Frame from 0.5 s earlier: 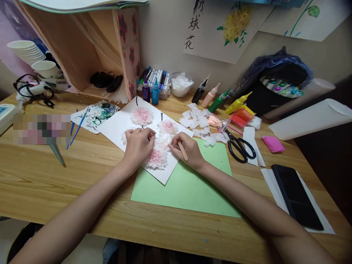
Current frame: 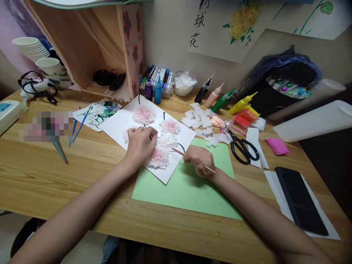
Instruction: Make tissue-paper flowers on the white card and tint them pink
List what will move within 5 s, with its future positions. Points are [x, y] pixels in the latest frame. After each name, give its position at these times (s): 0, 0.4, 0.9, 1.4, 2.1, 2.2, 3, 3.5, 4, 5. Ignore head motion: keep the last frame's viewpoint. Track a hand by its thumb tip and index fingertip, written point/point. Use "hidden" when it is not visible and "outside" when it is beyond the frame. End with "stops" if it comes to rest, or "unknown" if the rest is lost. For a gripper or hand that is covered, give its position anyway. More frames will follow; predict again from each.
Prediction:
wooden craft stick: [194, 160] [188, 156] [186, 133] [226, 149] [184, 143] [182, 139] [182, 136] [183, 144] [218, 133] [203, 143]
left hand: [155, 135]/[157, 136] [155, 135]/[157, 136] [155, 135]/[158, 136] [155, 135]/[158, 136] [155, 135]/[158, 136] [155, 135]/[158, 136] [155, 135]/[157, 136] [155, 135]/[158, 136] [154, 135]/[157, 136] [170, 141]/[171, 135]
right hand: [195, 158]/[187, 167] [187, 153]/[181, 162] [183, 118]/[181, 140] [219, 133]/[209, 150] [177, 136]/[181, 153] [179, 127]/[180, 147] [178, 124]/[180, 144] [180, 133]/[182, 152] [207, 124]/[203, 136] [187, 141]/[193, 141]

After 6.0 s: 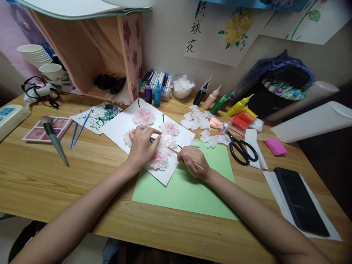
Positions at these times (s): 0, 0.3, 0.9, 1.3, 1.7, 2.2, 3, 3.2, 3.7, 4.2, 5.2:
wooden craft stick: [186, 159] [184, 156] [191, 151] [185, 152] [182, 148] [181, 136] [181, 153] [179, 150] [203, 140] [207, 143] [187, 147]
white tissue square: hidden hidden hidden hidden hidden hidden hidden hidden hidden [194, 143] [171, 149]
left hand: [159, 136]/[162, 136] [152, 136]/[155, 133] [153, 138]/[155, 134] [153, 139]/[155, 135] [153, 139]/[155, 135] [153, 138]/[154, 135] [153, 138]/[155, 136] [153, 138]/[155, 136] [153, 138]/[155, 135] [152, 137]/[155, 135] [165, 147]/[163, 150]
right hand: [183, 155]/[178, 164] [181, 152]/[177, 162] [186, 141]/[186, 159] [181, 145]/[181, 160] [178, 139]/[176, 156] [178, 125]/[175, 143] [175, 148]/[176, 160] [172, 143]/[175, 157] [197, 130]/[192, 145] [197, 143]/[200, 144] [178, 145]/[179, 147]

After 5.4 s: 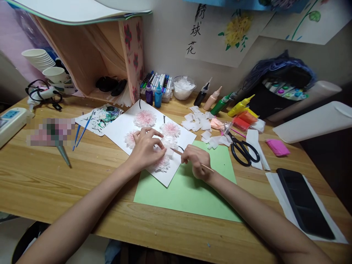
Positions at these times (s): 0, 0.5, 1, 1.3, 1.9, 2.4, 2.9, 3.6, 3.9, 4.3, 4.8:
wooden craft stick: [193, 160] [184, 157] [187, 147] [185, 152] [180, 140] [215, 145] [217, 143] [214, 137] [189, 150] [190, 150] [190, 147]
white tissue square: hidden hidden hidden hidden hidden hidden [208, 134] [194, 137] [173, 154] [173, 154] [171, 150]
left hand: [165, 148]/[162, 152] [155, 137]/[157, 138] [152, 139]/[157, 140] [152, 139]/[158, 140] [152, 139]/[159, 141] [150, 138]/[158, 140] [150, 138]/[158, 139] [151, 138]/[158, 140] [155, 135]/[159, 132] stops
right hand: [192, 154]/[184, 165] [179, 152]/[175, 163] [183, 134]/[178, 154] [180, 143]/[177, 160] [175, 128]/[173, 148] [203, 147]/[207, 142] [211, 140]/[211, 140] [197, 136]/[203, 135] [175, 149]/[182, 148] [173, 150]/[181, 148] [176, 148]/[184, 145]

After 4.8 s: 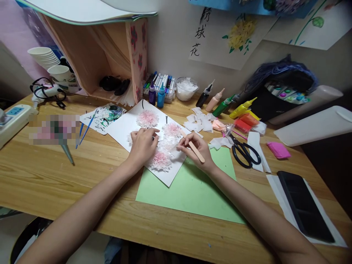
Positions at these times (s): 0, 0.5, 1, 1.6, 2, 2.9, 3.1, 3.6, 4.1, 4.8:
wooden craft stick: [193, 147] [200, 153] [191, 157] [183, 147] [186, 146] [180, 141] [187, 135] [207, 138] [187, 150] [199, 163]
white tissue square: hidden hidden hidden hidden hidden hidden hidden [197, 132] [172, 153] [176, 158]
right hand: [178, 148]/[187, 146] [195, 148]/[185, 153] [190, 150]/[183, 163] [180, 138]/[180, 156] [186, 131]/[183, 152] [173, 130]/[175, 151] [180, 122]/[182, 145] [202, 137]/[202, 137] [177, 151]/[180, 150] [197, 156]/[192, 171]

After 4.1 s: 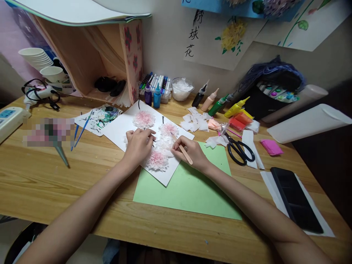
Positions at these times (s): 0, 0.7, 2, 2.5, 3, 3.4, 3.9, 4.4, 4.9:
wooden craft stick: [183, 150] [194, 162] [191, 163] [185, 154] [190, 146] [186, 152] [182, 136] [204, 136] [194, 131]
left hand: [151, 137]/[157, 135] [152, 137]/[158, 136] [169, 149]/[168, 151] [151, 135]/[155, 136] [146, 138]/[153, 136] [146, 139]/[154, 136] stops
right hand: [173, 151]/[176, 150] [192, 155]/[188, 170] [187, 159]/[183, 168] [181, 149]/[180, 162] [185, 135]/[183, 154] [180, 143]/[181, 159] [177, 126]/[177, 146] [195, 134]/[196, 133] [191, 127]/[189, 130]

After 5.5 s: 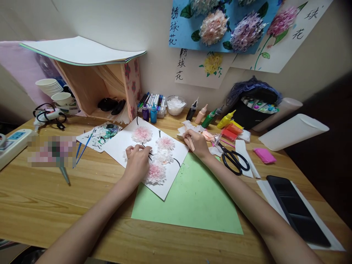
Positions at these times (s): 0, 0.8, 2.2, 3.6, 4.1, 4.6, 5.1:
wooden craft stick: [190, 139] [205, 147] [203, 144] [181, 170] [177, 172] [179, 178] [179, 175]
white tissue square: [183, 132] [195, 137] [190, 143] [164, 165] [162, 164] hidden hidden
left hand: [143, 156]/[152, 152] [144, 156]/[152, 152] [154, 156]/[154, 160] [156, 159]/[154, 167] [150, 159]/[152, 164] stops
right hand: [185, 138]/[184, 139] [202, 144]/[200, 149] [193, 144]/[198, 143] [172, 168]/[170, 170] [170, 168]/[166, 171] [173, 174]/[167, 177] [174, 171]/[168, 173]

